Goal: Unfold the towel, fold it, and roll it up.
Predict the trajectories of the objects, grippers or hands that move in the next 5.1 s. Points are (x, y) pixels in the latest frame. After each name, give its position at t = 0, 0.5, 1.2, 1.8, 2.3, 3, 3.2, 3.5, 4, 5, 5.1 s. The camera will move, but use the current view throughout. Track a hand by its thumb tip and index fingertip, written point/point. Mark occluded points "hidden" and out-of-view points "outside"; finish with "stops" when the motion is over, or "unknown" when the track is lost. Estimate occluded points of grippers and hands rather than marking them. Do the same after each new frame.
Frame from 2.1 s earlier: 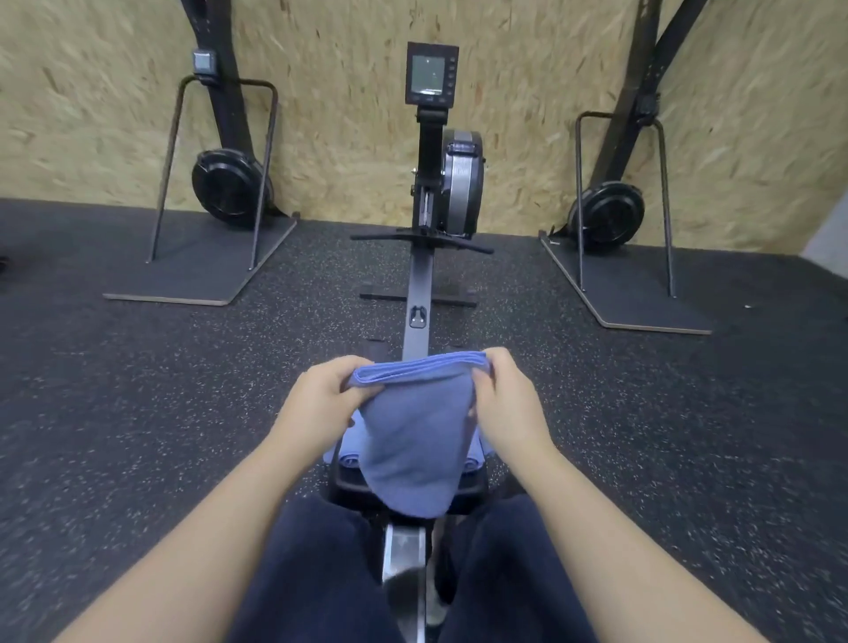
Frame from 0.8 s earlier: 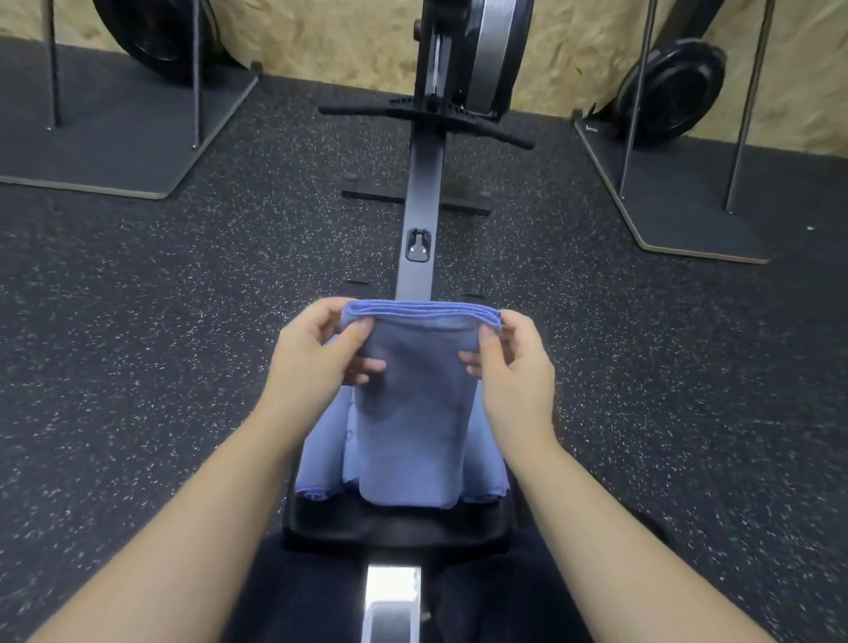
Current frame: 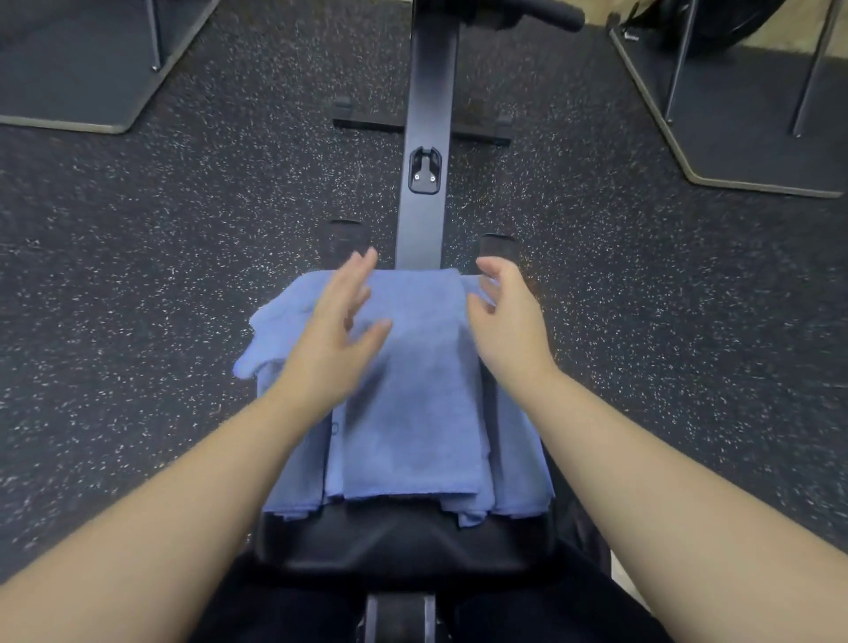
left hand: (394, 319)/(376, 255) (413, 517)/(448, 427) (387, 396)/(387, 366) (385, 427)/(405, 382) (411, 517)/(459, 453) (373, 478)/(376, 471) (352, 474)/(354, 469) (352, 446)/(352, 451) (345, 468)/(365, 457) (359, 452)/(381, 428) (360, 452)/(379, 429)
right hand: (477, 295)/(476, 258) (477, 421)/(468, 388) (453, 434)/(476, 386) (466, 449)/(478, 397) (499, 493)/(503, 435) (433, 514)/(443, 484) (449, 486)/(454, 472) (455, 444)/(452, 438) (449, 467)/(468, 457) (456, 461)/(449, 440) (455, 462)/(450, 441)

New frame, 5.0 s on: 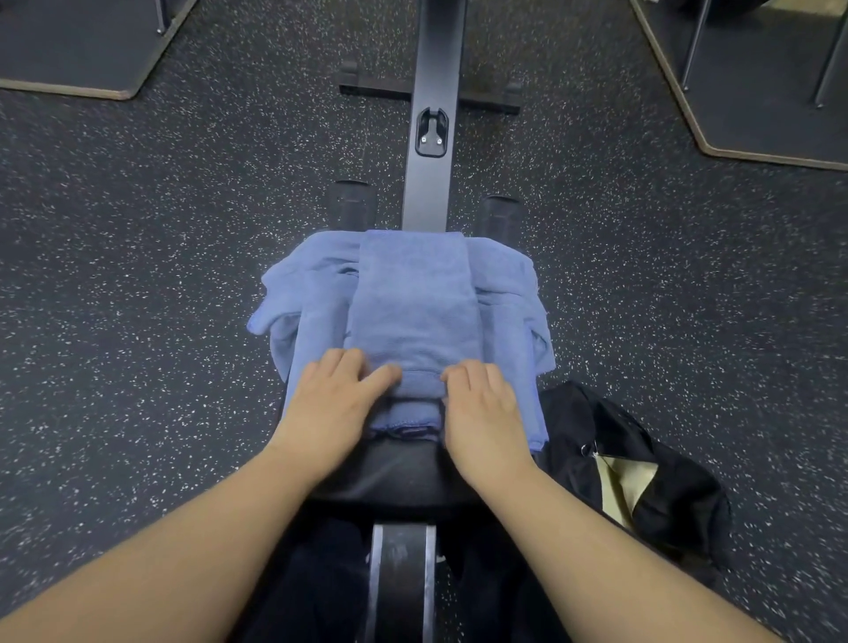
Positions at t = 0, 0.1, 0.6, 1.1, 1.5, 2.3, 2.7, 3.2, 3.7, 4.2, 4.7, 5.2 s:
blue towel: (413, 325) (414, 326) (413, 325) (413, 333) (413, 334) (413, 330) (413, 326) (414, 348) (416, 346) (413, 342) (413, 333) (420, 352)
left hand: (367, 393)/(387, 372) (368, 393)/(385, 373) (373, 381)/(377, 377) (368, 366)/(361, 386) (360, 393)/(373, 383) (375, 396)/(376, 368) (374, 365)/(374, 346) (369, 365)/(376, 365) (366, 359)/(357, 356) (402, 395)/(382, 367) (376, 360)/(381, 339) (372, 343)/(378, 347)
right hand: (456, 407)/(450, 386) (456, 408)/(451, 387) (449, 404)/(448, 380) (451, 367)/(446, 366) (450, 366)/(452, 367) (458, 399)/(440, 366) (451, 368)/(446, 351) (455, 385)/(452, 380) (456, 369)/(459, 369) (453, 403)/(441, 381) (446, 365)/(441, 338) (457, 364)/(453, 360)

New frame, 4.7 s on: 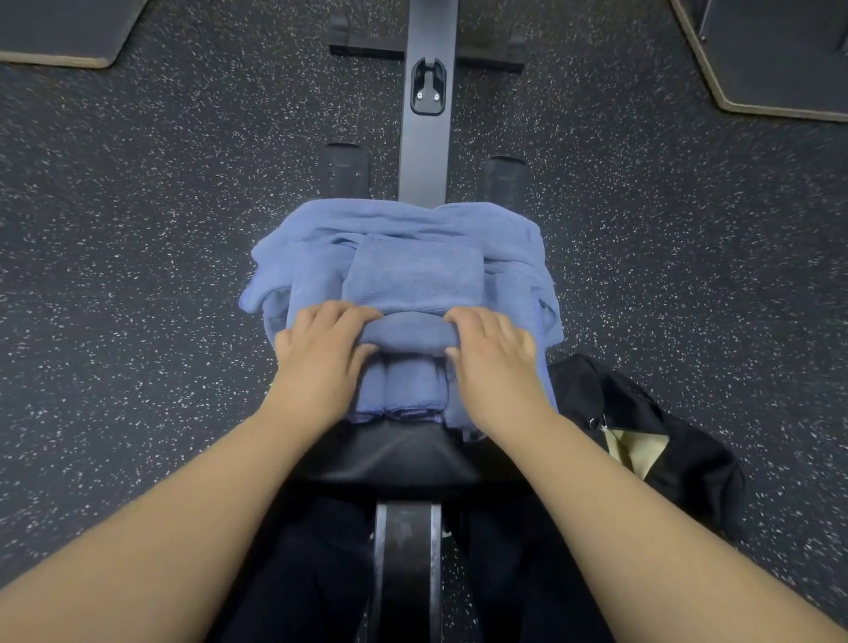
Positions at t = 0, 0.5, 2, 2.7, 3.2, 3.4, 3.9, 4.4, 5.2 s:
blue towel: (411, 305) (419, 326) (417, 328) (417, 324) (413, 305) (413, 302) (385, 325) (375, 350) (380, 349)
plain rolled blue towel: (519, 312) (519, 312) (519, 312) (519, 312) (519, 312) (519, 312) (519, 312) (529, 362) (520, 354)
left hand: (372, 335)/(377, 312) (367, 316)/(374, 321) (371, 318)/(380, 297) (391, 352)/(396, 317) (384, 337)/(401, 296) (402, 326)/(408, 273) (397, 323)/(390, 269) (381, 347)/(381, 293) (391, 351)/(398, 297)
right hand: (448, 339)/(441, 309) (459, 337)/(455, 334) (461, 335)/(453, 313) (465, 346)/(441, 325) (448, 331)/(443, 284) (429, 328)/(437, 281) (420, 350)/(406, 310) (514, 375)/(514, 322) (487, 355)/(540, 299)

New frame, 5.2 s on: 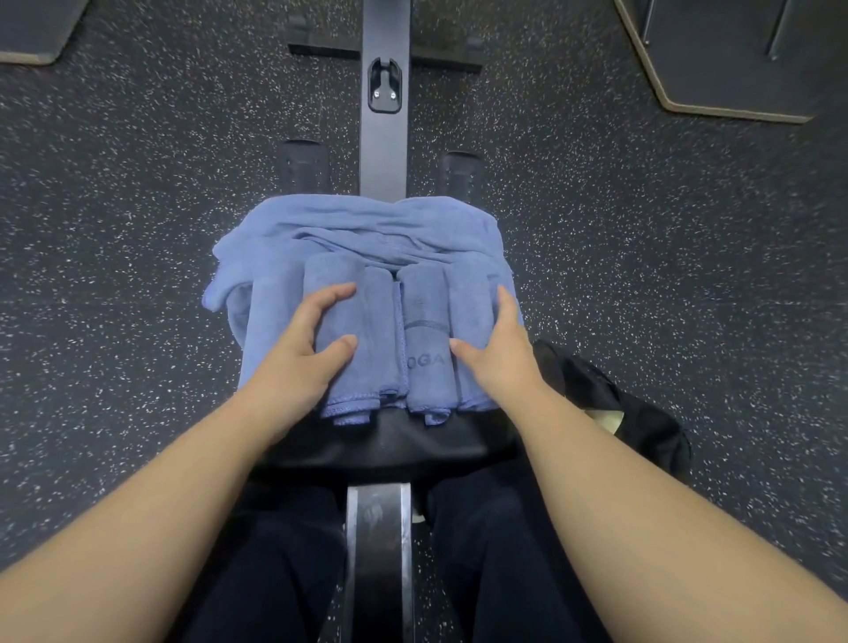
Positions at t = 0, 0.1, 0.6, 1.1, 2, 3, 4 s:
blue towel: (342, 334) (342, 333) (345, 333) (344, 332) (349, 340) (367, 349) (443, 352)
rolled blue towel with logo: (428, 341) (428, 341) (428, 341) (426, 329) (426, 392) (432, 421) (444, 476)
plain rolled blue towel: (476, 334) (477, 333) (468, 334) (484, 306) stops
left hand: (353, 336)/(357, 284) (354, 336)/(358, 285) (356, 335)/(362, 285) (356, 334)/(360, 286) (359, 342)/(365, 295) (377, 349)/(383, 299) (459, 354)/(460, 291)
right hand: (447, 339)/(496, 285) (450, 337)/(509, 304) (450, 333)/(484, 296) (413, 364)/(411, 314) (419, 431)/(418, 384) (416, 456)/(414, 397) (441, 336)/(462, 296)

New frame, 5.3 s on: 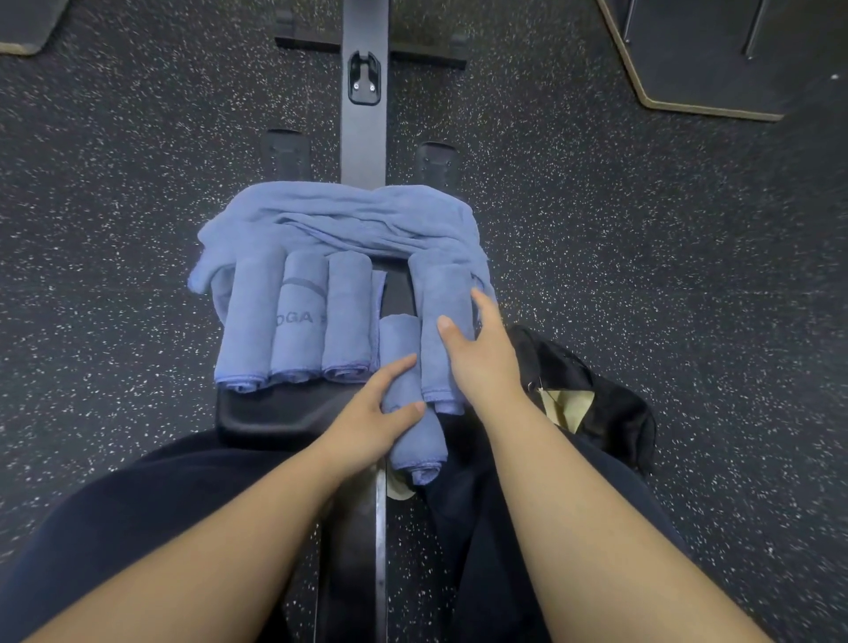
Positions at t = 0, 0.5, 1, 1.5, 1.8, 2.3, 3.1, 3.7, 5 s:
blue towel: (447, 334) (446, 333) (448, 334) (439, 332) (406, 311) (385, 281) (394, 311) stops
rolled blue towel with logo: (409, 398) (389, 408) (389, 412) (352, 318) (351, 314) (341, 311) (344, 310) stops
plain rolled blue towel: (427, 265) (427, 265) (427, 265) (427, 265) (427, 265) (427, 265) (421, 286) (435, 297) (436, 300)
left hand: (430, 402)/(422, 353) (397, 420)/(411, 378) (406, 420)/(414, 372) (364, 328)/(369, 282) (370, 328)/(370, 282) (359, 326)/(359, 278) (364, 324)/(364, 278) (366, 323)/(364, 278) (371, 327)/(367, 278)
right hand: (445, 316)/(471, 284) (445, 314)/(470, 282) (447, 314)/(471, 283) (441, 319)/(465, 280) (410, 301)/(432, 258) (389, 307)/(412, 294) (391, 306)/(412, 283) (439, 317)/(447, 274) (388, 321)/(409, 305)

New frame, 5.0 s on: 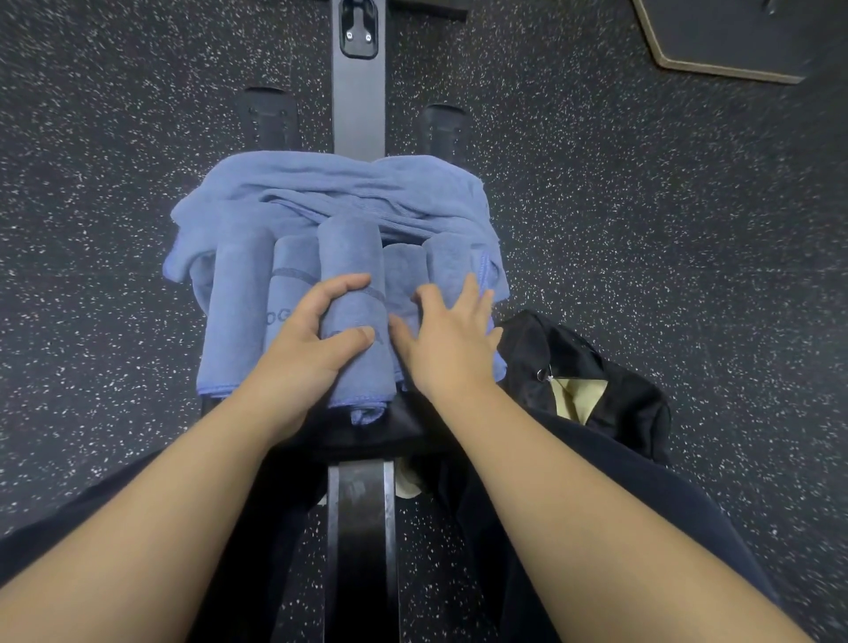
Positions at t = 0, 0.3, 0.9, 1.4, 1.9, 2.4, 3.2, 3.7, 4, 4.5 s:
rolled blue towel with logo: (356, 316) (354, 316) (352, 315) (357, 313) (359, 322) (358, 403) (355, 406) (360, 426) (364, 420) (363, 410)
left hand: (380, 329)/(375, 272) (368, 327)/(368, 270) (368, 327)/(367, 271) (377, 329)/(379, 273) (383, 342)/(364, 263) (352, 430)/(347, 338) (310, 420)/(337, 341) (330, 444)/(342, 401) (317, 423)/(329, 390) (307, 421)/(333, 393)
right hand: (396, 316)/(418, 296) (395, 330)/(436, 299) (399, 312)/(414, 309) (432, 308)/(462, 264) (394, 309)/(401, 274) (355, 437)/(363, 338) (377, 449)/(369, 374) (374, 445)/(365, 386) (377, 415)/(398, 378) (389, 449)/(398, 409)

